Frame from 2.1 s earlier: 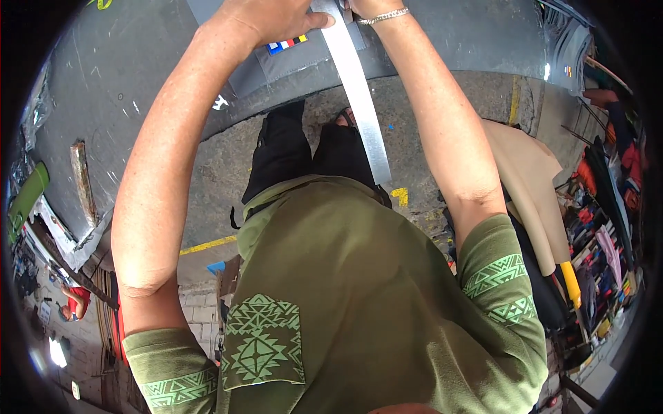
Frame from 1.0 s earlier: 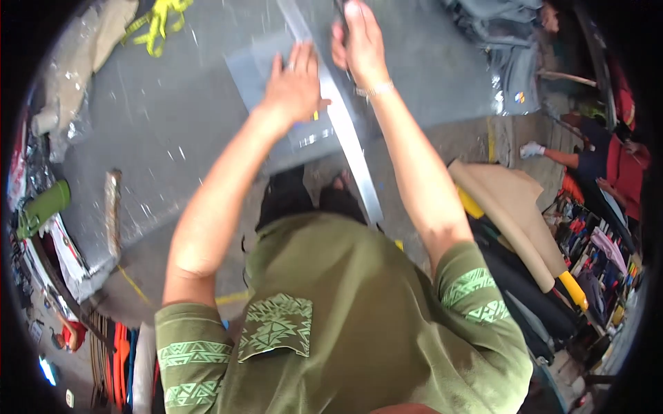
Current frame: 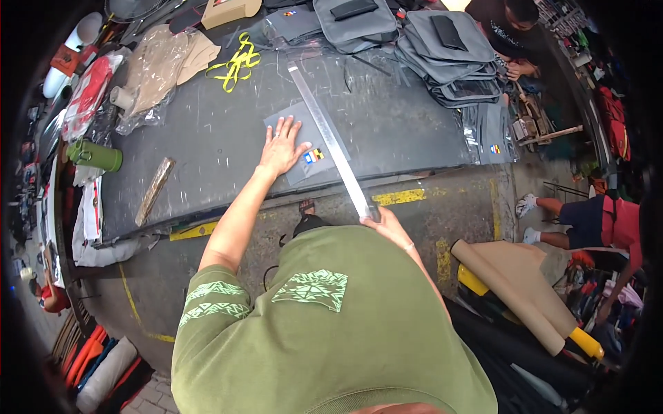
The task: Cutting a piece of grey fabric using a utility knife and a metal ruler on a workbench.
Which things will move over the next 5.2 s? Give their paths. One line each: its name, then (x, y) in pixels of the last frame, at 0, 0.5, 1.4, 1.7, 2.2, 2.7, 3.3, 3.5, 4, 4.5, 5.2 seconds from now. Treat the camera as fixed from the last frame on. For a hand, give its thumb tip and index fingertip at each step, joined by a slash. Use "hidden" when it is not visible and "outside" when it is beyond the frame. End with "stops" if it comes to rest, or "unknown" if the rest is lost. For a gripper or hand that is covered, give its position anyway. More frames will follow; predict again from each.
long metal ruler: (330, 140) (398, 159) (384, 153) (400, 141) (354, 147) (338, 166) (336, 172) (330, 162) (342, 178) stops
black and red utility knife: (374, 211) (425, 222) (422, 235) (412, 245) (382, 226) (370, 207) (357, 201) (347, 204) (364, 194) (366, 189) (366, 188)
grey fabric piece with flag patch: (305, 145) (304, 138) (372, 147) stops
left hand: (315, 146)/(301, 123) (310, 171)/(297, 153) (318, 169)/(312, 139) (332, 164)/(323, 134) (337, 155)/(324, 127) (331, 142)/(324, 118) (319, 138)/(320, 116) (317, 138)/(318, 114) (323, 139)/(322, 116) (331, 156)/(323, 119) unknown
right hand: (370, 217)/(374, 212) (418, 226)/(427, 217) (415, 232)/(423, 249) (404, 233)/(405, 248) (370, 215)/(375, 223) (358, 206)/(359, 211) (350, 198)/(355, 202) (345, 201)/(350, 197) (352, 190)/(355, 197) stops

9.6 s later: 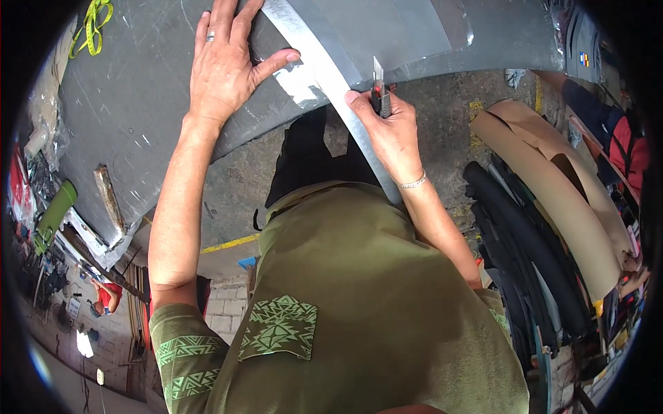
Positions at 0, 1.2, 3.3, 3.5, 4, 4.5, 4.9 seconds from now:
long metal ruler: (331, 81) (321, 61) (324, 54) (324, 57) stops
black and red utility knife: (380, 97) (385, 103) (358, 56) (358, 59) stops
right hand: (352, 96)/(358, 107) (359, 98)/(362, 108) (341, 64)/(348, 67) (341, 65)/(350, 67) stops

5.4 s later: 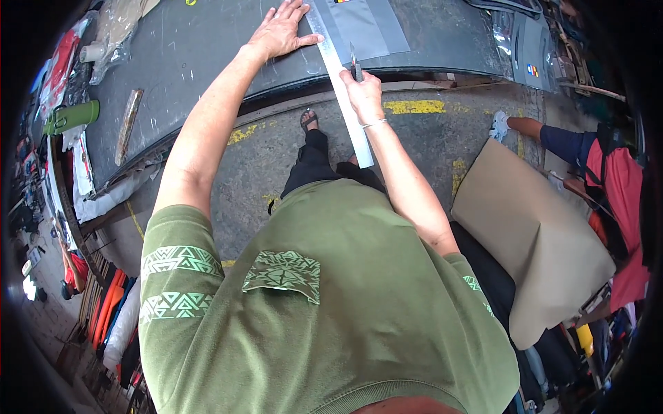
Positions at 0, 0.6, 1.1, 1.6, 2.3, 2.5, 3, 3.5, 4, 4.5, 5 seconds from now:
long metal ruler: (335, 66) (337, 68) (343, 74) (342, 75) hidden hidden hidden (349, 83) (344, 78) (337, 72) (338, 89)
black and red utility knife: (356, 69) (364, 75) (345, 31) (332, 18) (332, 18) (332, 19) (332, 20) (345, 47) (354, 69) (471, 65) hidden
left hand: (318, 40)/(306, 4) (323, 45)/(308, 4) (327, 51)/(315, 11) (332, 37)/(318, 9) unknown
right hand: (342, 70)/(348, 78) (351, 76)/(360, 80) (351, 46)/(357, 21) (339, 27)/(338, 8) (341, 28)/(338, 10) (341, 28)/(338, 10) (338, 22)/(336, 8) (349, 55)/(350, 36) (359, 82)/(356, 57) (469, 69)/(479, 55) outside

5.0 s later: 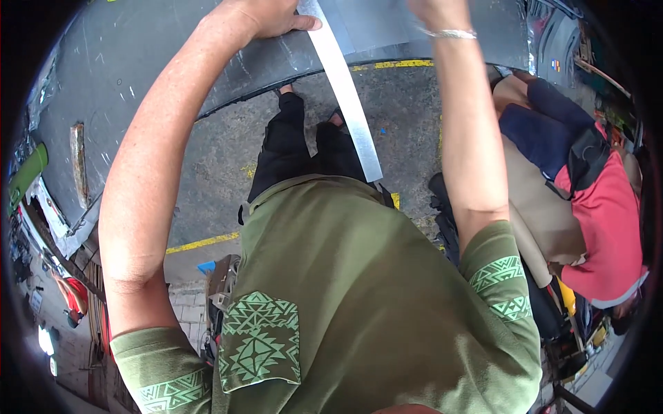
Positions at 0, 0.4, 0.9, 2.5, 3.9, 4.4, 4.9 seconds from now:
long metal ruler: (336, 68) (348, 70) (349, 71) (340, 46) outside (434, 55) (443, 63)
black and red utility knife: hidden hidden hidden hidden (390, 87) (449, 130) (463, 115)
grey fabric piece with flag patch: (373, 21) (373, 21) (373, 21) (373, 21) (373, 21) outside (404, 1)
left hand: (311, 2)/outside (322, 28)/outside (323, 28)/outside (325, 19)/outside (308, 12)/outside (306, 48)/(296, 23) (275, 43)/(271, 20)
right hand: outside outside outside outside (389, 98)/(402, 95) (447, 135)/(452, 128) (454, 113)/(453, 109)

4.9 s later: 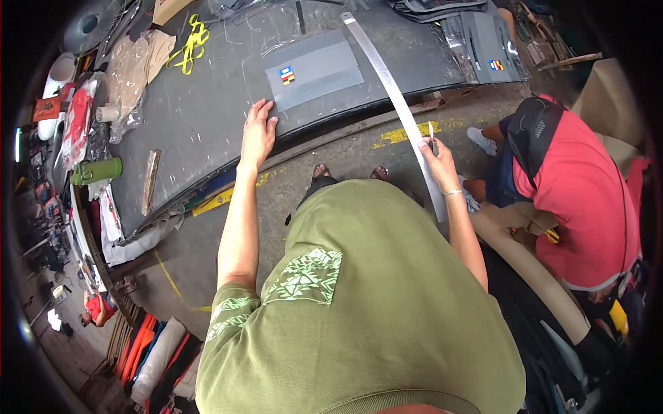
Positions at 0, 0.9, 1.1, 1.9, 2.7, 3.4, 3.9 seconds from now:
long metal ruler: (402, 107) (360, 107) (332, 109) (317, 120) (317, 119) (318, 121) (315, 115)
black and red utility knife: (433, 144) (391, 156) (365, 148) (347, 143) (345, 132) stops
left hand: (278, 117)/(274, 103) (314, 109)/(299, 80) (303, 98)/(290, 72) (304, 100)/(288, 68) (306, 108)/(288, 68) unknown
right hand: (423, 144)/(425, 143) (376, 147)/(378, 160) (352, 143)/(359, 148) (334, 139)/(339, 143) (328, 128)/(332, 134) stops

